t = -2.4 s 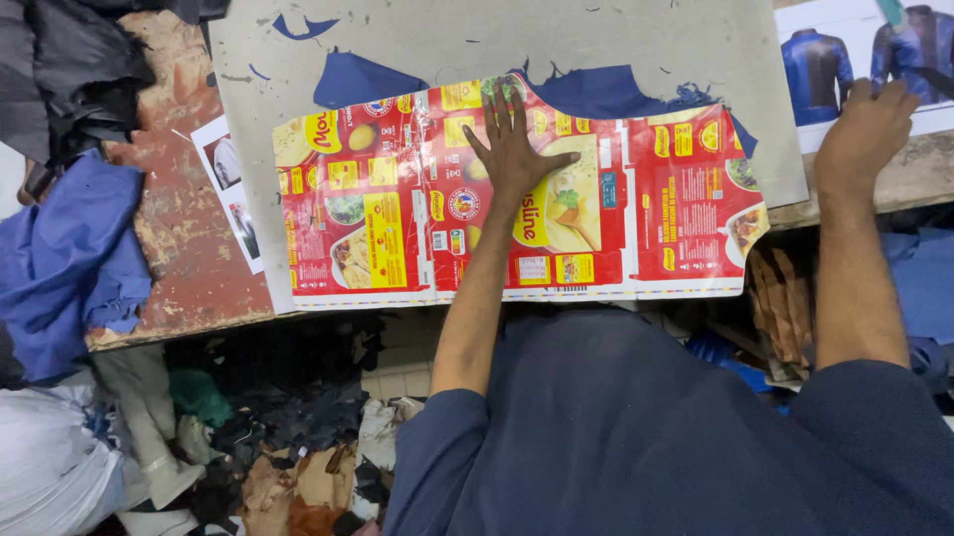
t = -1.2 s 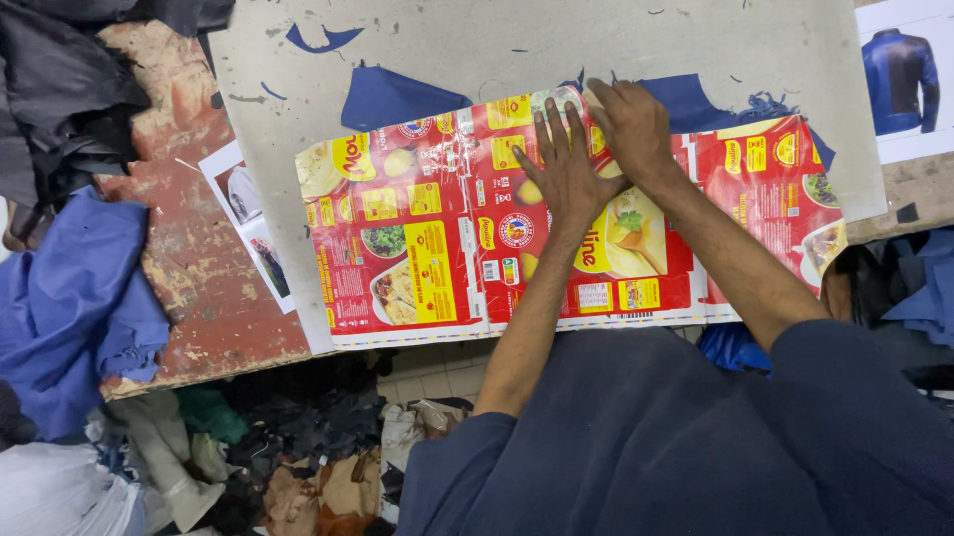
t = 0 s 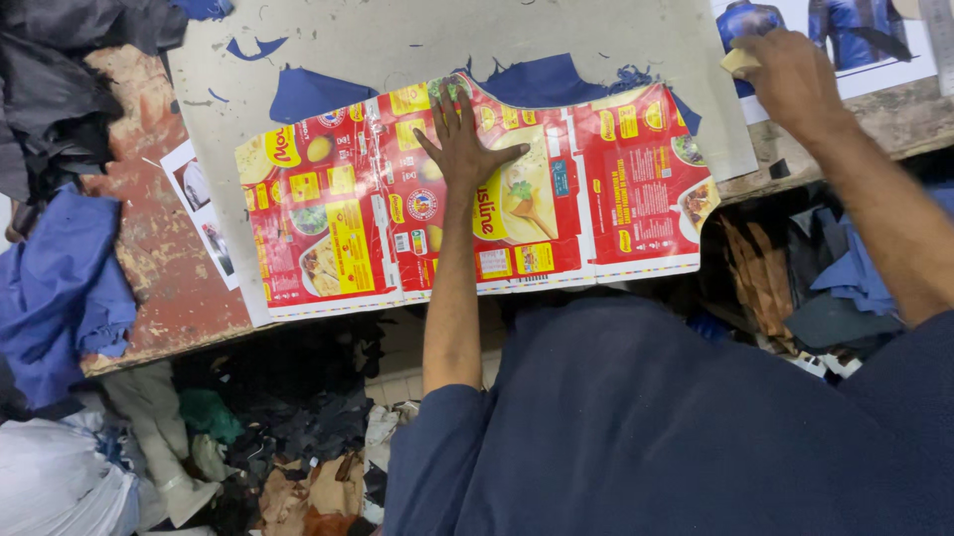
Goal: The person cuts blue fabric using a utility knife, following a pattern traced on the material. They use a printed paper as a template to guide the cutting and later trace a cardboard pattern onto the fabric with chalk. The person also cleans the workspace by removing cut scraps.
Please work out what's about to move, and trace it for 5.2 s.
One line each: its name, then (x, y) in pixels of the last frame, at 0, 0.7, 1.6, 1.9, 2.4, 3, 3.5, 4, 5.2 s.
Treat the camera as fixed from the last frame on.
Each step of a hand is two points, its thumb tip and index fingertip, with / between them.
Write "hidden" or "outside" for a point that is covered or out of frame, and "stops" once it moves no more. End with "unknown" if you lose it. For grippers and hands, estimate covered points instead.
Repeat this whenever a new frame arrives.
red and yellow printed cardboard pattern: (477, 201) (472, 194) (474, 198) (465, 195) (464, 191) (399, 225) (439, 73) hidden hidden
large blue fabric piece with chalk lines: (544, 82) (544, 82) (544, 82) (544, 82) (544, 82) (544, 82) (544, 82) (544, 82) (520, 144)
left hand: (537, 148)/(457, 73) (491, 123)/(433, 92) (449, 133)/(392, 127) (447, 127)/(391, 124) (520, 288)/(494, 221) (477, 313)/(460, 289) (345, 163)/(331, 143) (396, 3)/outside (577, 433)/(688, 424)
right hand: (730, 63)/(732, 35) (533, 148)/(552, 82) (413, 80)/(422, 38) (593, 96)/(602, 27) (712, 192)/(764, 160) (473, 364)/(448, 346) (680, 17)/outside (719, 15)/(728, 3) (697, 121)/(709, 110)

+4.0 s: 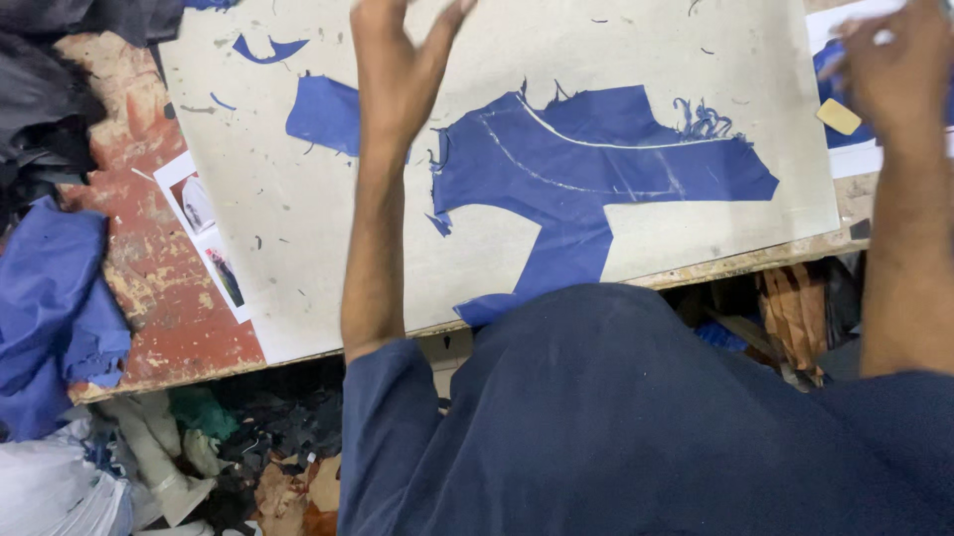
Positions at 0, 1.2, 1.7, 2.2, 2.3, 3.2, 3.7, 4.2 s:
large blue fabric piece with chalk lines: (566, 171) (575, 190) (580, 197) (575, 188) (573, 192) (576, 181) (578, 185) (596, 188)
left hand: (470, 39)/(457, 12) outside (849, 352)/(880, 299) (494, 168)/(462, 146) (494, 166)/(463, 145) (511, 163)/(466, 140) (456, 193)/(432, 167) (711, 216)/(635, 173)
right hand: (822, 57)/(833, 42) (770, 164)/(787, 156) (756, 162)/(775, 159) (754, 158)/(774, 153) (757, 156)/(778, 152) (754, 152)/(777, 156) (758, 150)/(778, 159) (762, 150)/(779, 160)

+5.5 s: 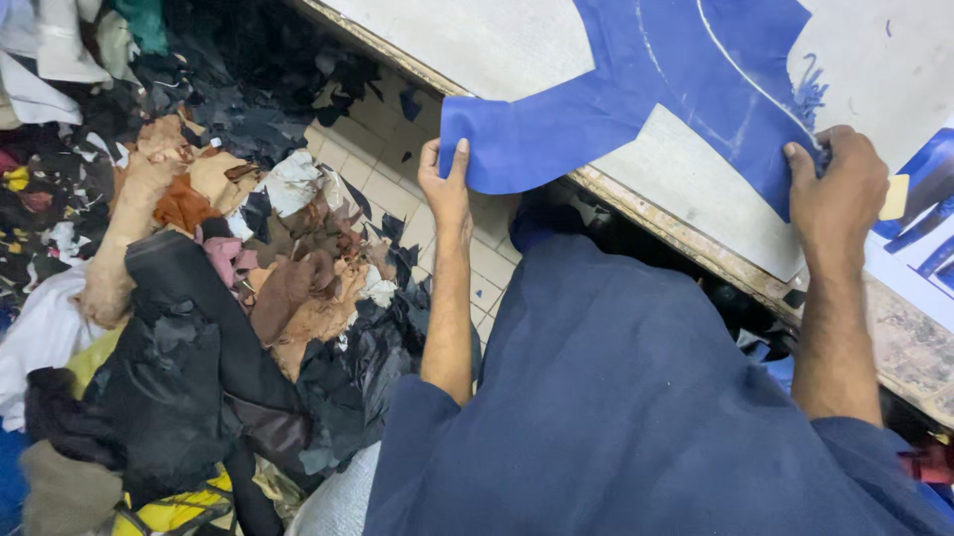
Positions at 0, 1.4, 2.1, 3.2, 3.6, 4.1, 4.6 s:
large blue fabric piece with chalk lines: (663, 67) (662, 70) (658, 68) (658, 70) outside outside outside
left hand: (464, 142)/(457, 142) (459, 148)/(458, 149) (546, 152)/(529, 119) outside outside outside outside
right hand: (796, 166)/(820, 158) (787, 173)/(832, 148) (785, 174)/(822, 149) (810, 165)/(821, 172) (862, 115)/(867, 128) (868, 109)/(866, 127) (758, 100)/(845, 58)

